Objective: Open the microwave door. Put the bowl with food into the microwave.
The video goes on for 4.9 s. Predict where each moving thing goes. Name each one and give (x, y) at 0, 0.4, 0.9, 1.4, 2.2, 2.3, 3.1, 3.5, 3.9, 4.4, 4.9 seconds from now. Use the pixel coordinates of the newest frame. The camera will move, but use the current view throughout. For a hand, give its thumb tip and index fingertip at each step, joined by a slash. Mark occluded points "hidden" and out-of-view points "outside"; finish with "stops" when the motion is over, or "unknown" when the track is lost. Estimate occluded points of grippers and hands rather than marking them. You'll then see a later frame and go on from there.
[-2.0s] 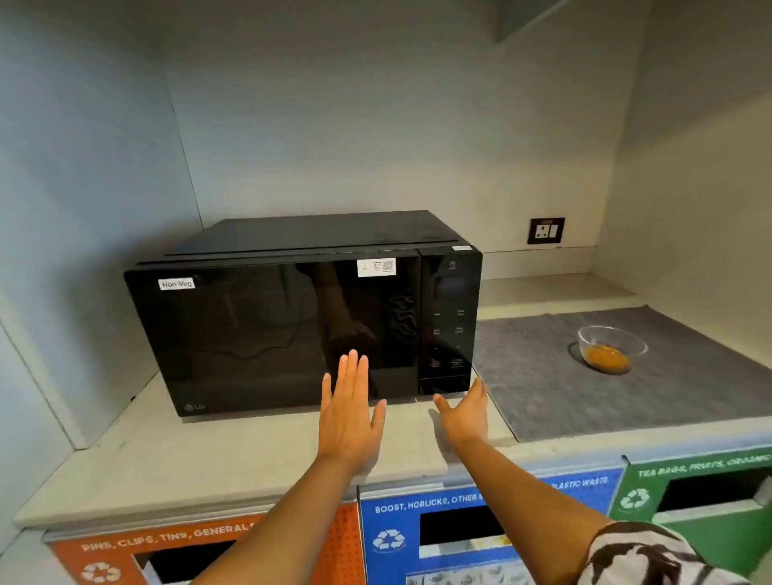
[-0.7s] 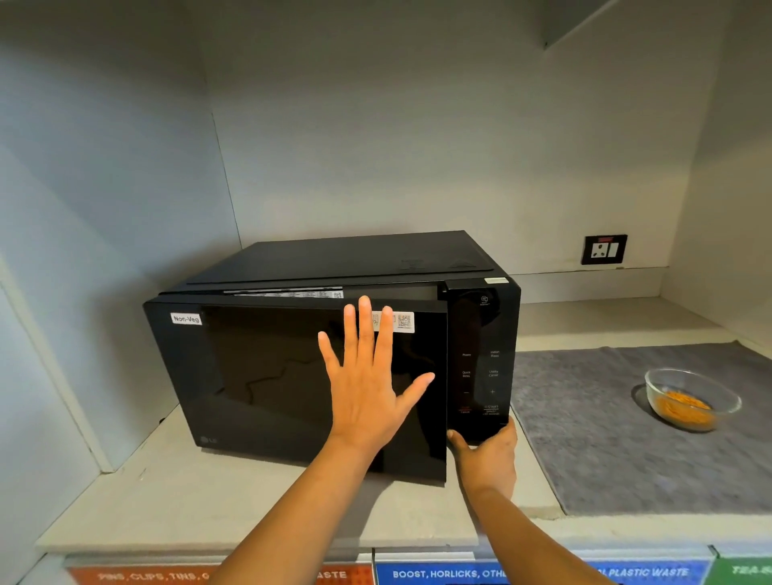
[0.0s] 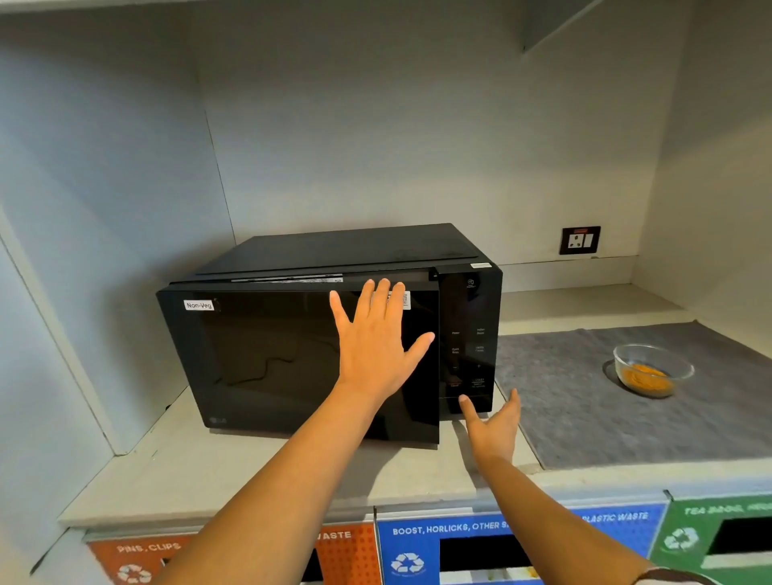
black microwave door: (304, 362) (297, 380) (274, 408) (222, 455) (131, 475) (127, 473) (112, 449) stops
left hand: (431, 326)/(397, 280) (420, 354)/(385, 296) (386, 406)/(341, 342) (219, 484)/(182, 451) outside outside (124, 553)/(119, 456) (430, 467)/(429, 443) (560, 431)/(556, 425) (621, 383)/(610, 378) (595, 360)/(589, 362)
right hand: (464, 396)/(512, 388) (460, 417)/(511, 405) (443, 474)/(499, 447) outside/(460, 544) outside outside outside/(382, 512) (494, 469)/(521, 428) (604, 427)/(618, 409) (693, 373)/(702, 373) (673, 361)/(669, 372)

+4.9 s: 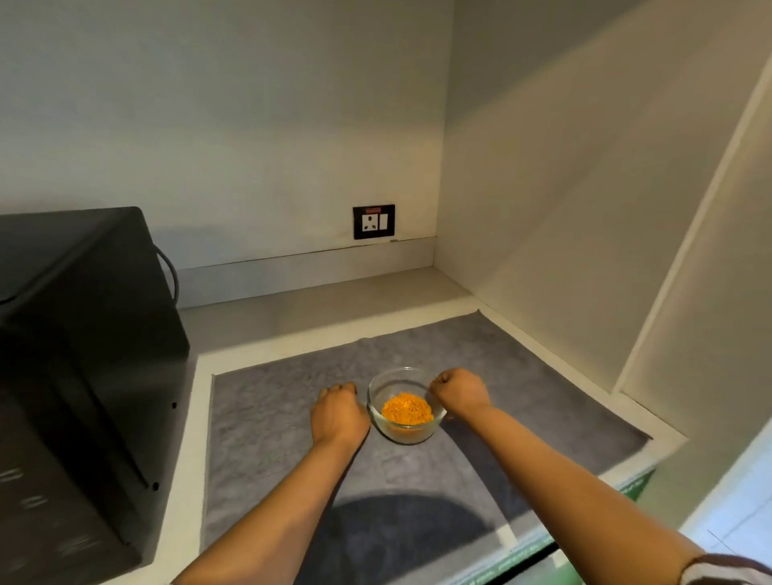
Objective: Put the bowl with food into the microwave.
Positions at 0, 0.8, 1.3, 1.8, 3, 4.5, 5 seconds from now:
glass bowl with orange food: (407, 405) (363, 449) outside outside outside outside outside
left hand: (354, 396)/(353, 396) (285, 455)/(289, 430) outside outside outside outside outside
right hand: (436, 386)/(435, 397) (402, 443)/(403, 443) outside outside outside outside outside

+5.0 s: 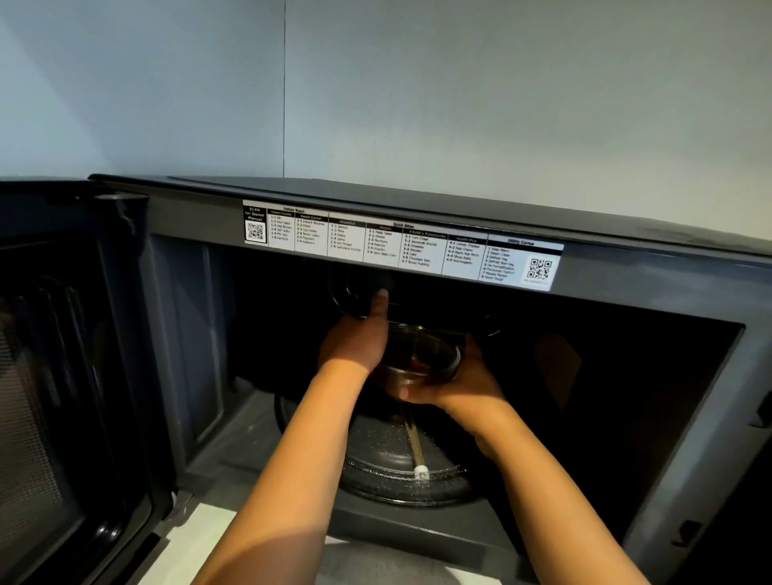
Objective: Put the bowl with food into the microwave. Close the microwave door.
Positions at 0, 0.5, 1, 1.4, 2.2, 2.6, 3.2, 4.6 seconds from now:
black microwave door: (60, 398) (60, 398) (60, 398) (60, 398) outside outside (382, 461) (381, 391)
glass bowl with orange food: (416, 361) (420, 352) (420, 390) (420, 390) (420, 390) (420, 390) hidden hidden
left hand: (383, 287)/(367, 317) (389, 326)/(347, 319) unknown
right hand: (398, 401)/(419, 349) (418, 394)/(470, 331) unknown

